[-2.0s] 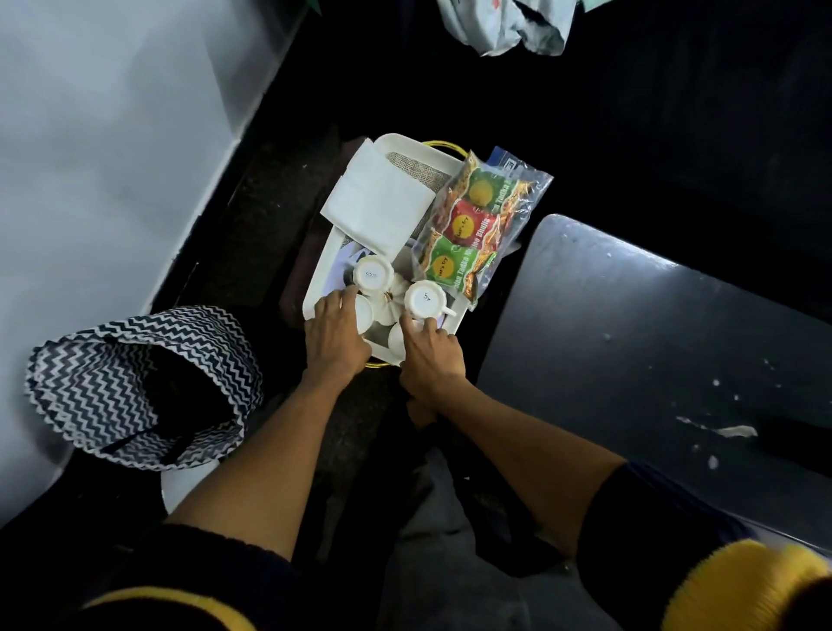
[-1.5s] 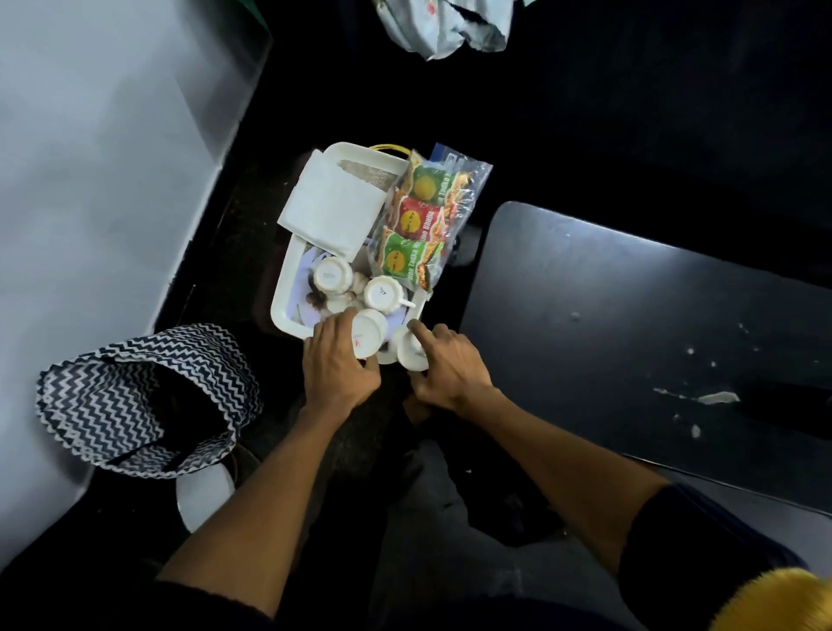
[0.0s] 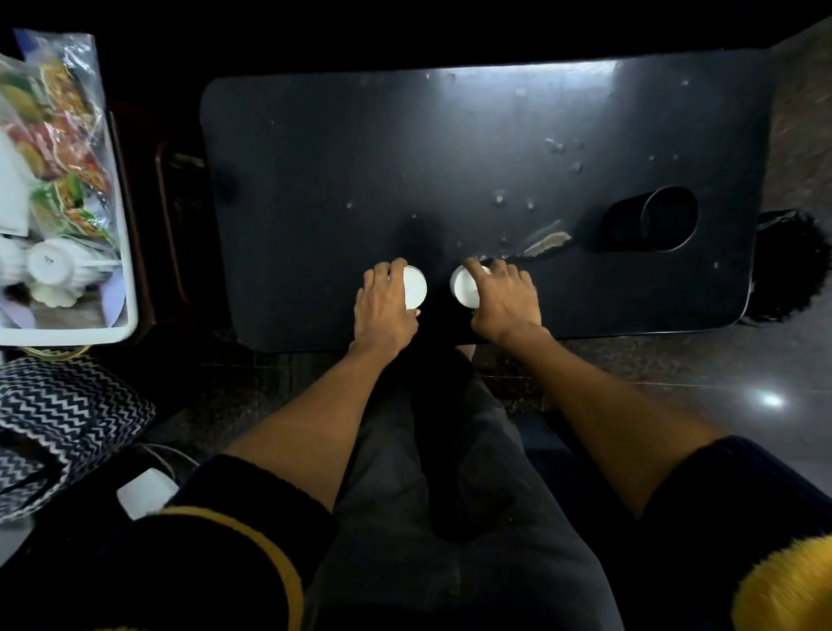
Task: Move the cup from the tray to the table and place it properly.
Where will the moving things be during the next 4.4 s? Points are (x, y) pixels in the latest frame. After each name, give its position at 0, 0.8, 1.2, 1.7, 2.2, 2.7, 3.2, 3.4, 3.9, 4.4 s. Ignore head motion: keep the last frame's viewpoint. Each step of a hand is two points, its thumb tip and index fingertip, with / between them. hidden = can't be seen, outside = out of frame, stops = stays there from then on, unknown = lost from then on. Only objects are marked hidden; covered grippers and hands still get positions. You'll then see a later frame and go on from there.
fluted white cup: (10, 260) (10, 260) (10, 260) (10, 260) (10, 260) (10, 260) outside (23, 255) (29, 273) (93, 284)
fluted white cup: (60, 264) (60, 264) (60, 264) (60, 264) (60, 264) (60, 264) (50, 270) (64, 274) (78, 281) (165, 269)
left hand: (416, 315)/(402, 263) (377, 320)/(367, 276) (396, 322)/(381, 278) (400, 322)/(379, 282) (372, 315)/(343, 269) (142, 291)/(91, 232) outside (16, 295)/outside (23, 292)/outside (99, 291)/(45, 284)
right hand: (480, 318)/(474, 264) (505, 307)/(508, 289) (499, 303)/(499, 288) (502, 296)/(501, 285) (487, 277)/(483, 260) (201, 240)/(196, 223) (30, 297)/outside (59, 312)/(18, 253) (82, 303)/(31, 265) (173, 303)/(137, 252)

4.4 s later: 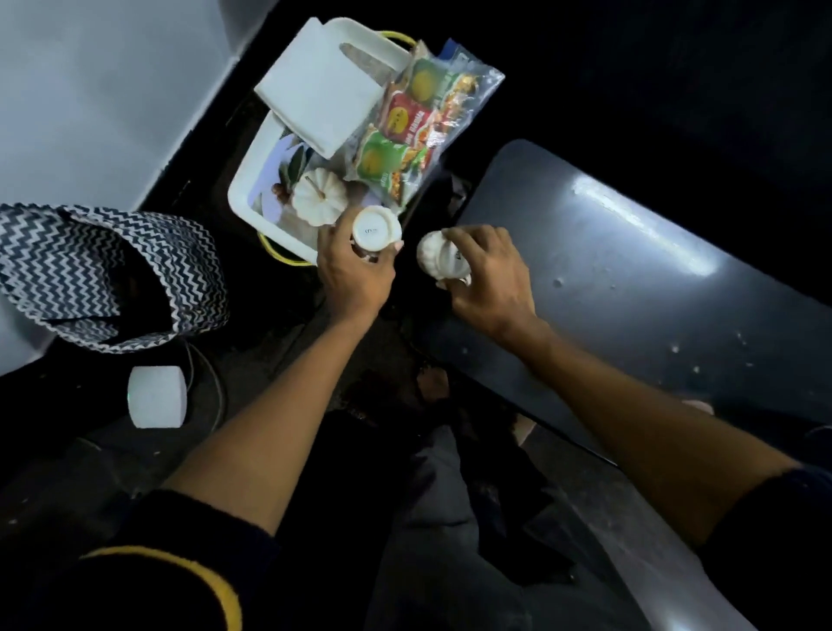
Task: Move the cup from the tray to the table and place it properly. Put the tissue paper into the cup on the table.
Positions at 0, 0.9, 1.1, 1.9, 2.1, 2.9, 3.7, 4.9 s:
fluted white cup: (376, 230) (599, 333) stops
fluted white cup: (442, 255) (660, 372) (649, 369) (644, 362) (643, 361) (650, 359) stops
left hand: (401, 245)/(364, 215) (619, 357)/(608, 317) (617, 352)/(604, 312) (580, 351)/(595, 302) (583, 345)/(590, 310) (572, 347)/(579, 310) (579, 332)/(586, 286) (325, 147)/(306, 135)
right hand: (447, 287)/(453, 237) (673, 397)/(671, 356) (664, 394)/(661, 353) (669, 392)/(675, 369) (673, 391)/(671, 379) (688, 388)/(675, 372) (686, 361)/(682, 337) (354, 139)/(346, 103)

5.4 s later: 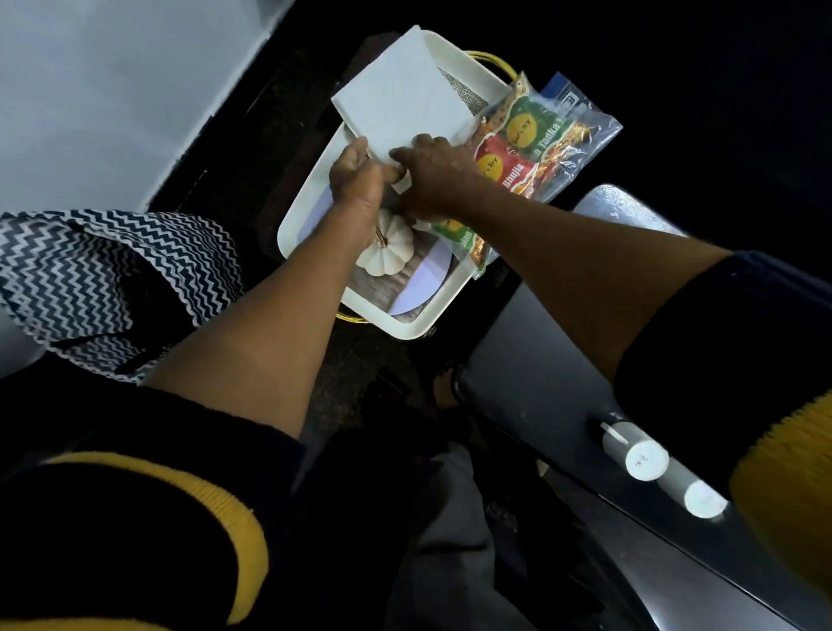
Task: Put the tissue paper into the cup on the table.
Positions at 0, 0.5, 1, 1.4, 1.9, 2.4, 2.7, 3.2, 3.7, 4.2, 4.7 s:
white tissue paper stack: (399, 100) (400, 114) (368, 171) (516, 235) (755, 389) outside outside outside outside outside outside
left hand: (396, 178)/(370, 149) (377, 194)/(384, 154) (367, 204)/(358, 188) (514, 264)/(530, 234) (778, 410)/(770, 361) outside outside outside outside outside outside
right hand: (388, 197)/(394, 154) (400, 212)/(389, 189) (426, 196)/(439, 160) (555, 266)/(525, 242) (801, 438)/(805, 426) outside outside outside outside outside outside

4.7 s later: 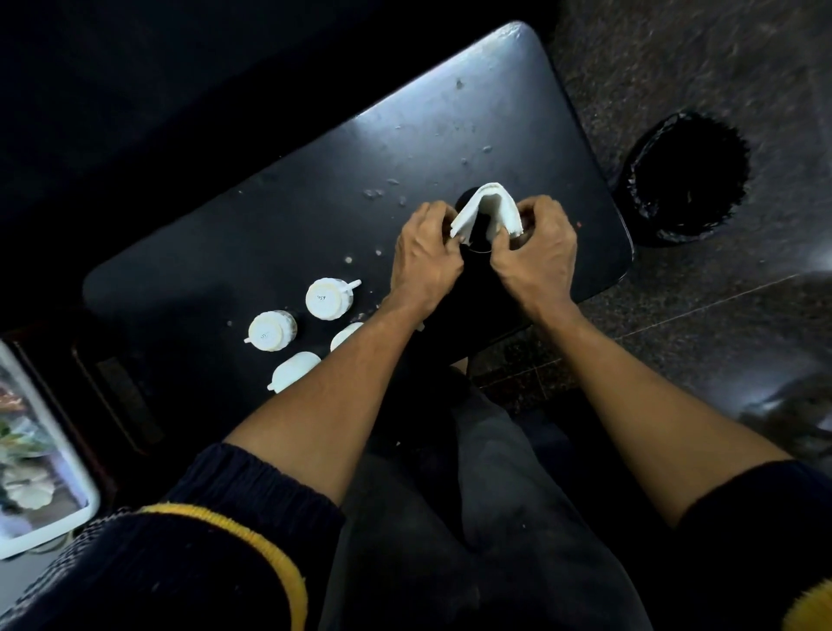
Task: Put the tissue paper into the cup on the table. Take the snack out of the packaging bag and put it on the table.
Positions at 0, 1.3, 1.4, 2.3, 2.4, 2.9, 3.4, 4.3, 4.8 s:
white tissue paper stack: (487, 212) hidden hidden hidden hidden (511, 210) stops
clear zip bag with blue seal: (16, 419) (16, 419) (16, 419) outside outside (50, 373) (72, 359) (25, 424) (8, 447)
dark green snack packet: outside outside outside outside outside (59, 312) (84, 297) hidden hidden
red snack packet: outside outside outside outside outside (98, 350) (130, 341) hidden hidden
light green snack packet: (18, 440) (18, 440) (18, 440) (5, 439) (8, 439) (122, 392) (151, 387) hidden hidden
left hand: (451, 240)/(452, 229) outside outside (10, 446)/outside (14, 444)/outside (101, 416)/(106, 398) (126, 421)/(128, 385) (59, 387)/(62, 401) (42, 419)/(57, 420)
right hand: (504, 226)/(519, 216) outside/(1, 401) outside outside outside (94, 361)/(125, 342) (147, 352)/(168, 337) (96, 422)/(108, 417) (67, 422)/(82, 430)

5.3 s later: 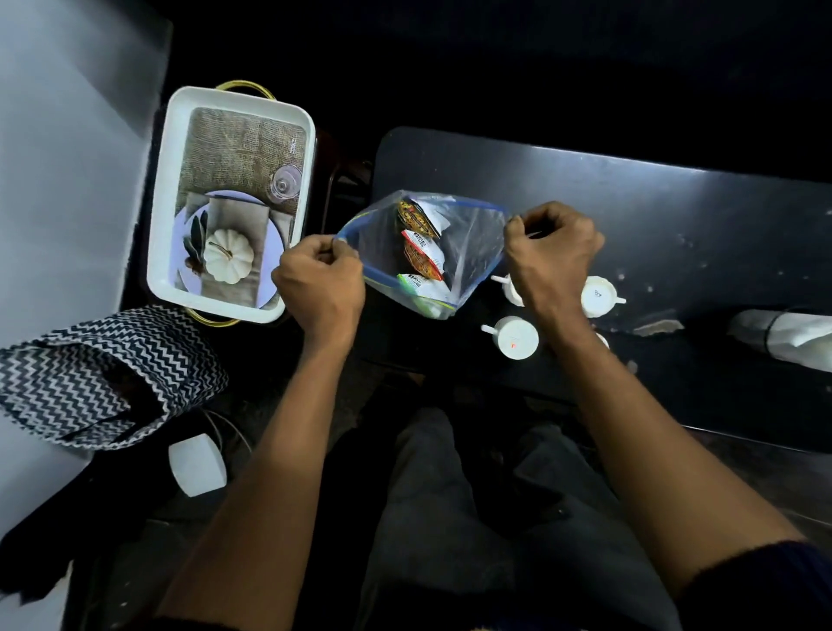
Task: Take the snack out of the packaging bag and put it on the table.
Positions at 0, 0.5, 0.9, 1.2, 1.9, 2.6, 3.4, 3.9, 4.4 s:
clear zip bag with blue seal: (422, 252) (430, 243) (440, 252) (369, 302) (421, 206) (429, 232) (378, 186) (342, 187) (414, 244)
dark green snack packet: (420, 217) (416, 211) (418, 208) (447, 189) hidden hidden (441, 332) stops
red snack packet: (422, 254) (419, 250) (413, 249) (406, 291) hidden hidden hidden hidden hidden
light green snack packet: (426, 293) (419, 289) (414, 292) (371, 316) hidden hidden hidden hidden hidden
left hand: (337, 244)/(348, 246) (361, 233)/(374, 234) (364, 232)/(373, 225) (313, 214)/(338, 198) (318, 245)/(344, 232) (384, 279)/(381, 237) (328, 220)/(339, 219) (319, 248)/(326, 240) (422, 264)/(396, 228)
right hand: (516, 216)/(513, 226) (496, 209)/(498, 208) (463, 228)/(439, 243) (456, 230)/(422, 235) (492, 127)/(502, 145) (434, 169)/(442, 176) (441, 151)/(520, 56) (405, 198)/(447, 144) (454, 262)/(487, 190)

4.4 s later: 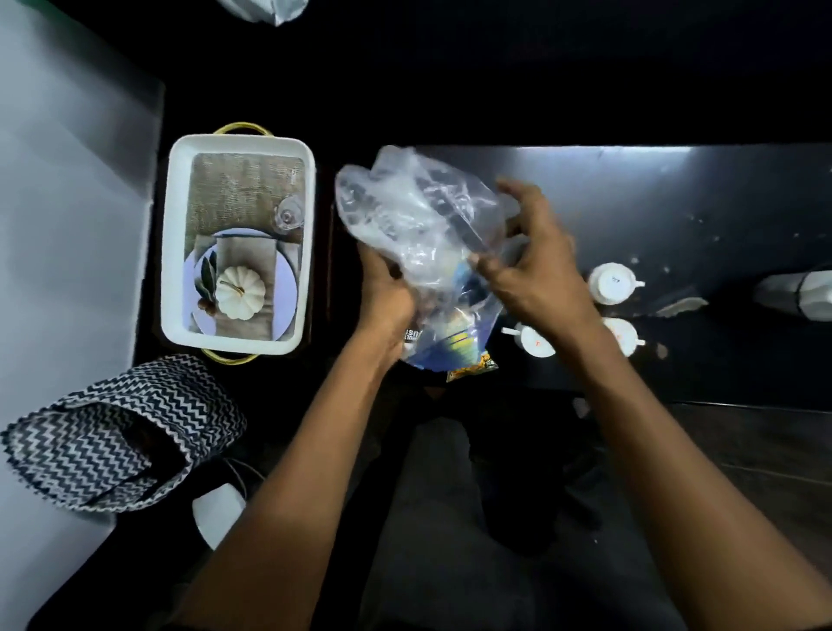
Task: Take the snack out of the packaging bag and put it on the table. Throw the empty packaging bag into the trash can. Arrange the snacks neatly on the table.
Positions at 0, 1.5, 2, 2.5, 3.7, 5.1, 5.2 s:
clear zip bag with blue seal: (429, 247) outside outside outside hidden hidden hidden
dark green snack packet: (465, 354) (465, 354) (465, 354) (465, 354) (465, 354) (434, 284) (433, 283)
left hand: (439, 267)/(407, 238) outside outside outside (531, 260)/(543, 240) (417, 281)/(427, 275) (421, 279)/(426, 273)
right hand: (473, 258)/(497, 182) outside outside outside (552, 246)/(540, 226) (454, 308)/(441, 264) (454, 308)/(438, 264)

